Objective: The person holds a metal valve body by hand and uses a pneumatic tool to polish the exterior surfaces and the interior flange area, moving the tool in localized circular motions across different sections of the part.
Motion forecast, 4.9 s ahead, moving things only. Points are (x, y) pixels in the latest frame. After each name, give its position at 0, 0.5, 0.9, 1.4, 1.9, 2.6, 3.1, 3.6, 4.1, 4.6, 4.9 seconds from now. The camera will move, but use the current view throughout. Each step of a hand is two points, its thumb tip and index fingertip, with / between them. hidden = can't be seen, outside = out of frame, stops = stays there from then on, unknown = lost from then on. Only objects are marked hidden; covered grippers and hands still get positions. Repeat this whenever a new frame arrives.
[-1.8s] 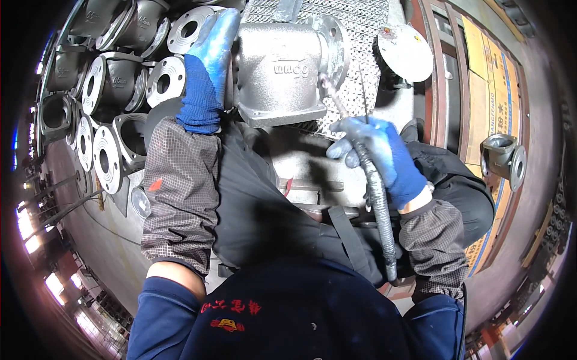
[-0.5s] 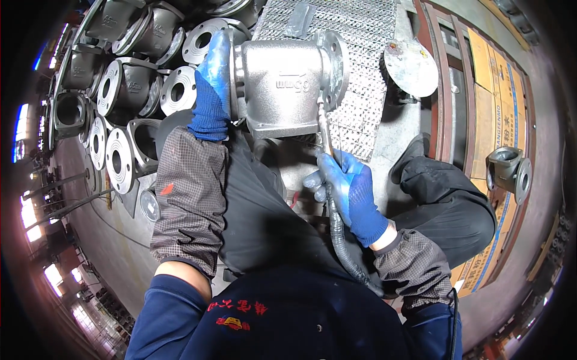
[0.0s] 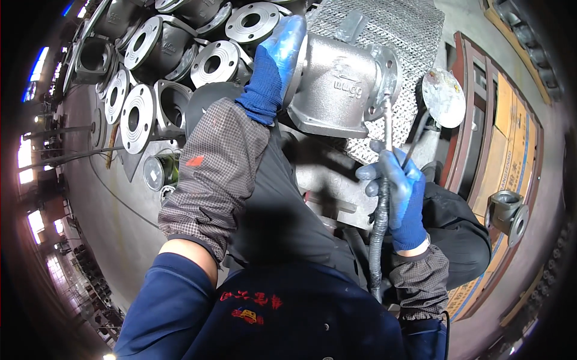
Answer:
flanged metal valve body: (335, 88) (338, 89) (342, 90) (351, 86) (350, 79) (358, 89) (357, 87) stops
pneumatic grinder with hose: (387, 157) (420, 148) (419, 152) (432, 146) (436, 142) (437, 144) (434, 143) (431, 142) (428, 141) (376, 142) (375, 138)
thin flat metal scraper: (415, 142) (454, 139) (450, 153) (461, 149) (464, 149) (464, 152) (461, 153) (459, 151) (457, 149) (400, 146) (395, 138)
left hand: (300, 34)/(298, 22) (315, 42)/(302, 24) (323, 57)/(291, 21) (348, 44)/(305, 14) (318, 34)/(315, 38) (354, 71)/(329, 22) (326, 48)/(327, 25) (364, 121)/(367, 81) (360, 120)/(359, 99) (367, 135)/(366, 123) (368, 133)/(368, 121)
right hand: (388, 154)/(375, 148) (426, 144)/(405, 138) (426, 153)/(404, 148) (441, 146)/(416, 136) (440, 145)/(423, 139) (438, 149)/(423, 145) (431, 154)/(420, 146) unknown

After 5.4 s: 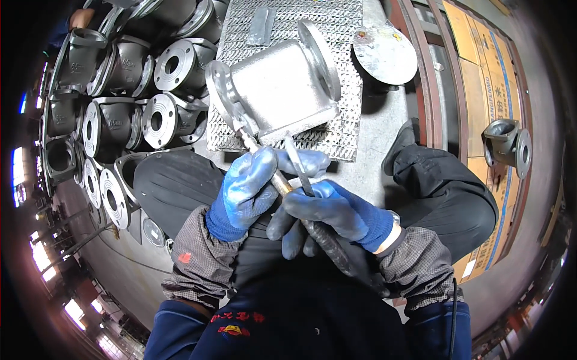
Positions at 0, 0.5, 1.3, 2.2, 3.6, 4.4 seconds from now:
pneumatic grinder with hose: (279, 182) (301, 182) (341, 166) (347, 162) (323, 173) (328, 168)
thin flat metal scraper: (299, 169) (294, 195) (358, 168) (362, 157) hidden hidden
left hand: (262, 149)/(309, 162) (285, 154)/(316, 160) (347, 136)/(356, 143) (352, 134)/(362, 146) (325, 149)/(336, 155) (331, 140)/(341, 153)
right hand: (289, 200)/(280, 227) (299, 202)/(310, 190) (346, 177)/(336, 181) (349, 174)/(336, 180) (318, 187)/(310, 187) (325, 179)/(318, 185)

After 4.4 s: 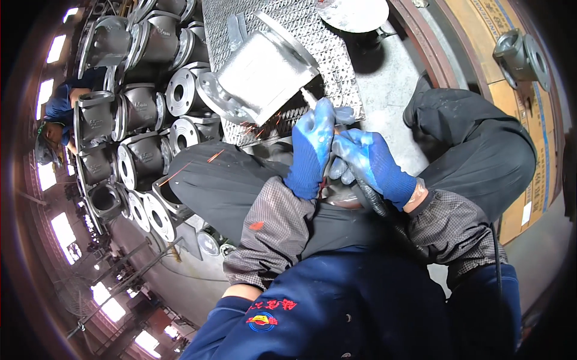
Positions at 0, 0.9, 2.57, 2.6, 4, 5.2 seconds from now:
flanged metal valve body: (261, 75) (261, 75) (261, 75) (261, 75) (268, 72) (280, 69)
pneumatic grinder with hose: (335, 130) (345, 124) (323, 150) (323, 150) (359, 153) (359, 153)
thin flat metal scraper: hidden (354, 119) (328, 140) (327, 140) (372, 31) (309, 6)
left hand: (327, 102)/(344, 112) (339, 96)/(354, 109) (301, 119)/(327, 122) (302, 118)/(327, 122) (214, 85)/(206, 76) (191, 65)/(215, 54)
right hand: (334, 141)/(332, 150) (345, 138)/(339, 139) (320, 159)/(321, 158) (319, 160)/(321, 159) outside/(347, 38) (309, 21)/(321, 31)

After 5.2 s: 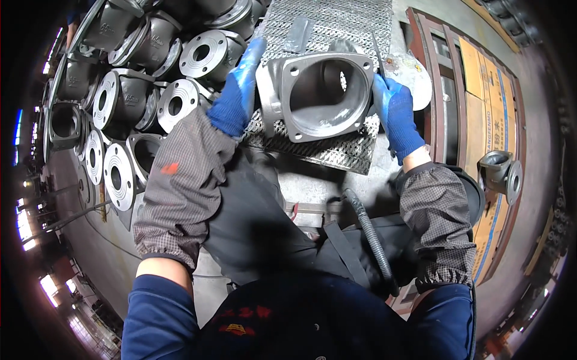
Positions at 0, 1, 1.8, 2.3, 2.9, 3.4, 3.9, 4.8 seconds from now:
flanged metal valve body: (317, 94) (319, 86) (297, 82) (296, 111) (345, 103) (341, 133) (311, 123) (312, 146)
thin flat metal scraper: (380, 61) (382, 75) hidden hidden (411, 122) (412, 149) (375, 81) (391, 88)
left hand: (253, 40)/(276, 44) (286, 85)/(263, 46) (265, 72)/(246, 58) (253, 81)/(244, 70) (336, 104)/(318, 106) (324, 108)/(326, 88) (267, 120)/(274, 119) (301, 114)/(288, 104)
right hand: (373, 74)/(371, 85) (366, 96)/(362, 99) (344, 61)/(333, 52) (339, 83)/(331, 64) (397, 114)/(385, 116) (408, 120)/(394, 124) (358, 96)/(354, 91) (361, 106)/(359, 98)

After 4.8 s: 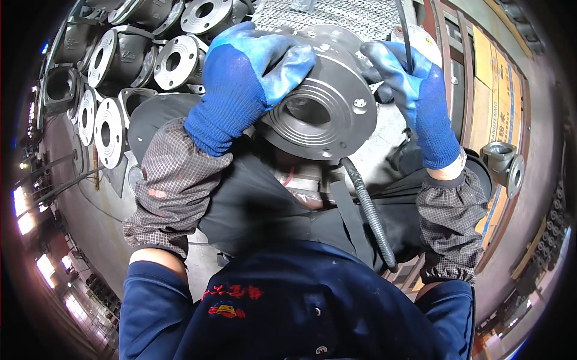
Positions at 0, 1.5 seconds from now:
flanged metal valve body: (317, 99) (329, 73)
left hand: (310, 53)/(297, 46) (366, 79)/(354, 60)
right hand: (374, 54)/(371, 52) (415, 130)/(407, 108)

